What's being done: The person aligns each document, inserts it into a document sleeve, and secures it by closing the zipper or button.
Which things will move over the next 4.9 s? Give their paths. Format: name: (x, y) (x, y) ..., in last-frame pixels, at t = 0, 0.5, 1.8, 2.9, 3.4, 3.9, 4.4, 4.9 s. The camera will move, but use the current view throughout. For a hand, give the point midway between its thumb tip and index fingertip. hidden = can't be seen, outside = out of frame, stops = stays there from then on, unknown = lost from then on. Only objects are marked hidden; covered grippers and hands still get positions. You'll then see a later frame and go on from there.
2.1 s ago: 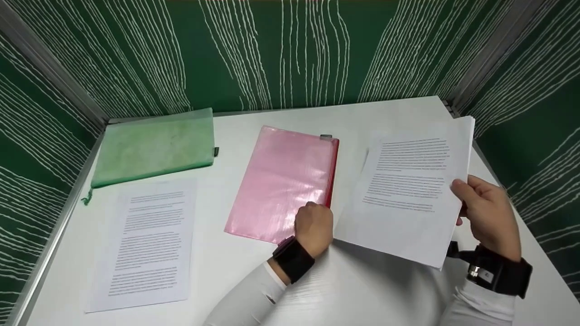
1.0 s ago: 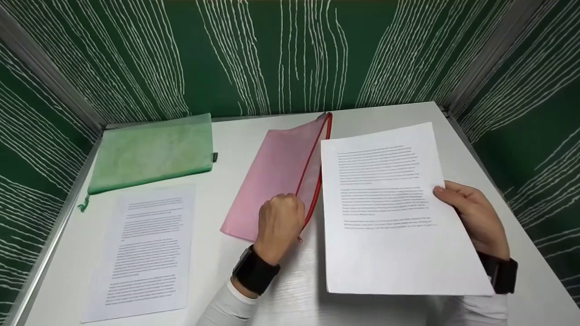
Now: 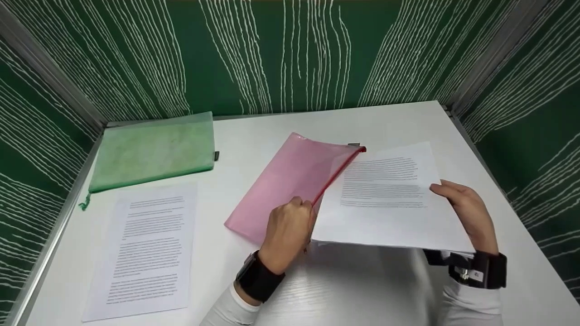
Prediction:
stack of printed white pages: (385, 197) (383, 197) (382, 193) (372, 192) (358, 189) (352, 189) (348, 189) (344, 189)
left hand: (318, 210) (320, 209) (327, 218) (320, 209) (325, 205) (328, 203) stops
right hand: (438, 181) (434, 181) (439, 177) (429, 176) (412, 178) (406, 179) (401, 180) (396, 180)

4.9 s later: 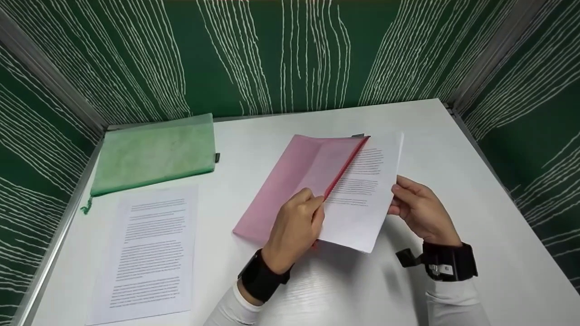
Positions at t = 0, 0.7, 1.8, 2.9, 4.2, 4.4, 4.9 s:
pink zippered document sleeve: (298, 187) (301, 188) (306, 190) (316, 194) (332, 187) (331, 186) (324, 182)
stack of printed white pages: (345, 189) (338, 189) (328, 189) (324, 193) (334, 186) (334, 186) (326, 182)
left hand: (333, 207) (335, 206) (340, 205) (348, 209) (354, 241) (348, 231) (327, 206)
right hand: (398, 180) (392, 180) (385, 182) (377, 186) (391, 181) (389, 182) (371, 194)

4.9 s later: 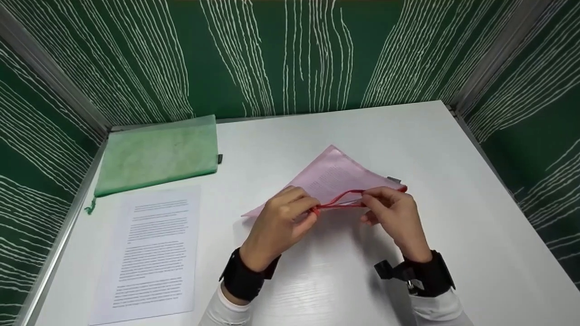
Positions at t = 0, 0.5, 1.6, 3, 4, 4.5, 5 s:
pink zippered document sleeve: (326, 184) (326, 190) (327, 193) (325, 194) stops
stack of printed white pages: (329, 184) (327, 190) (329, 193) (327, 194) stops
right hand: (373, 196) (344, 210) (340, 218) (343, 215) (345, 212) stops

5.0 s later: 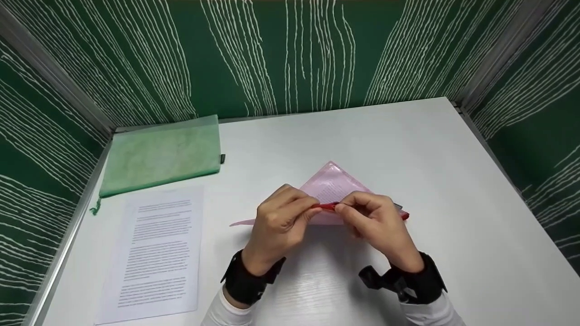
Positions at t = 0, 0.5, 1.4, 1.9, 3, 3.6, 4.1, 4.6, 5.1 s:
pink zippered document sleeve: (324, 197) (321, 199) (317, 199) (316, 198) (312, 199) (310, 199) stops
stack of printed white pages: (326, 197) (323, 199) (319, 199) (317, 199) (314, 200) (312, 199) stops
left hand: (334, 206) (325, 200) (313, 193) (309, 190) (294, 184) (287, 181) (283, 181) (276, 180) (273, 180)
right hand: (351, 212) (354, 208) (357, 206) (356, 206) (359, 201) (364, 199) (366, 198) (369, 196) (373, 194)

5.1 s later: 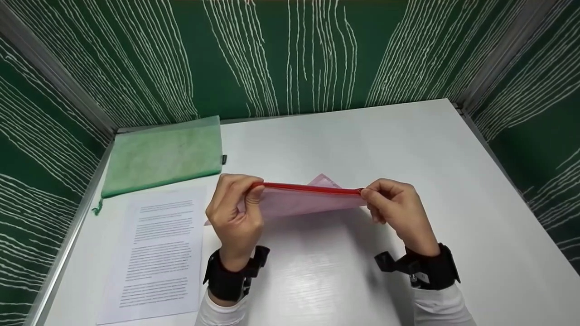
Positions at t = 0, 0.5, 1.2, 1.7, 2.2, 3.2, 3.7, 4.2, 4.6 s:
left hand: (275, 180) (275, 180) (269, 178) (265, 178) (265, 179) (254, 179) stops
right hand: (375, 195) (377, 194) (384, 190) (390, 189) (391, 188) (399, 186) (402, 186) stops

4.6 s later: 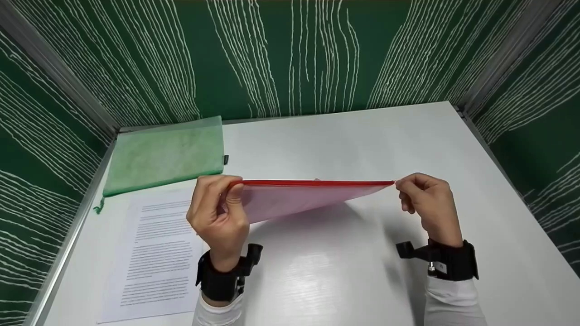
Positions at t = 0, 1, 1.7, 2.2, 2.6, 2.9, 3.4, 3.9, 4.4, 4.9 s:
pink zippered document sleeve: (304, 196) (304, 194) (313, 198) (334, 202) (352, 190) (364, 173) (353, 173) (350, 168) stops
stack of printed white pages: (305, 196) (306, 194) (315, 198) (336, 200) (352, 188) (365, 170) (353, 170) (350, 165) stops
left hand: (254, 179) (265, 180) (336, 215) (386, 245) (362, 221) (313, 206) (316, 202) (318, 199) (318, 203) (278, 191)
right hand: (407, 186) (382, 190) (369, 190) (383, 187) (399, 174) (414, 157) (405, 153) (400, 155) (396, 163) (380, 169)

